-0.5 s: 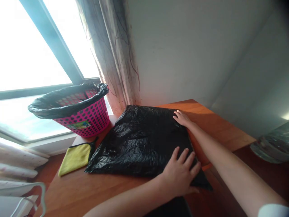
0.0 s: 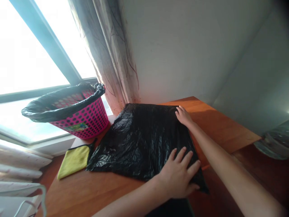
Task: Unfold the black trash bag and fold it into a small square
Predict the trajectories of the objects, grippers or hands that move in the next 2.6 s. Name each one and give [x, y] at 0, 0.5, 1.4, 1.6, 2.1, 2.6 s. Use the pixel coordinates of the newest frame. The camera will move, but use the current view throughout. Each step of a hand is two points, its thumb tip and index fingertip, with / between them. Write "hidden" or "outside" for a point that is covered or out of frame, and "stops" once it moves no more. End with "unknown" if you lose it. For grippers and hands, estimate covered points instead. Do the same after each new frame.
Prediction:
black plastic trash bag: [147, 140] [148, 142] [149, 144] [156, 147] [158, 152] [168, 154]
left hand: [199, 183]/[200, 160] [167, 114]/[164, 111] [197, 200]/[198, 173] [205, 202]/[207, 195] [160, 200]/[162, 189] [139, 205]/[141, 195]
right hand: [176, 113]/[177, 109] [178, 128]/[177, 123] [180, 130]/[179, 125] [191, 138]/[191, 131] [221, 145]/[220, 134] [243, 134]/[236, 129]

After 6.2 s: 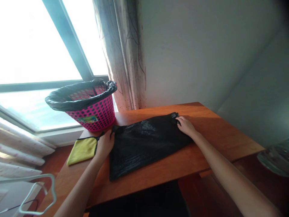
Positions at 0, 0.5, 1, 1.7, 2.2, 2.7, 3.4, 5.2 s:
black plastic trash bag: [147, 142] [147, 151] [150, 148] [148, 151] [148, 151] [151, 150] [157, 171] [149, 152]
left hand: [114, 134]/[114, 136] [115, 137]/[112, 137] [142, 151]/[140, 139] [138, 135]/[138, 126] [139, 142]/[139, 132] [136, 164]/[143, 156] [99, 216]/[126, 196] [97, 170]/[102, 165]
right hand: [179, 124]/[176, 120] [181, 125]/[179, 120] [174, 122]/[175, 116] [158, 124]/[158, 119] [159, 126]/[159, 119] [166, 140]/[162, 132] [199, 183]/[183, 170] [195, 148]/[191, 147]

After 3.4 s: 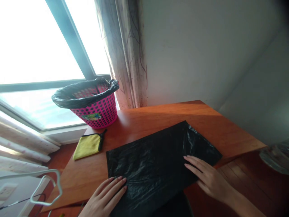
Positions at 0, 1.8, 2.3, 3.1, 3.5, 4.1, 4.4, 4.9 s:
black plastic trash bag: [158, 166] [150, 148] [153, 165] [153, 145] [152, 146] [155, 143] stops
left hand: [104, 207]/[129, 188] [101, 164]/[106, 160] unknown
right hand: [199, 177]/[183, 165] [195, 144]/[191, 143] [216, 175]/[205, 168] [198, 136]/[199, 140] [195, 134]/[196, 131] [175, 136]/[176, 128] [175, 136]/[176, 128] [180, 130]/[182, 121]

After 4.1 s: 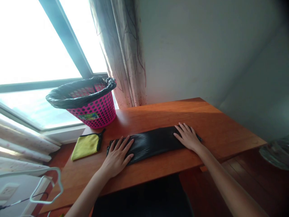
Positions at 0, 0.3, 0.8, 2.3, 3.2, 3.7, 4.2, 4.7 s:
black plastic trash bag: [154, 143] [154, 143] [153, 143] [141, 145] [142, 142] [131, 141] [113, 143] [111, 143]
left hand: [132, 155]/[134, 141] [131, 155]/[134, 141] [144, 151]/[149, 141] [141, 143]/[141, 136] [155, 134]/[153, 124] [145, 134]/[140, 124] [129, 133]/[123, 125] [131, 146]/[127, 136]
right hand: [175, 135]/[176, 126] [175, 135]/[176, 126] [180, 129]/[182, 119] [148, 131]/[145, 129] [160, 143]/[156, 140] [159, 145]/[155, 142] stops

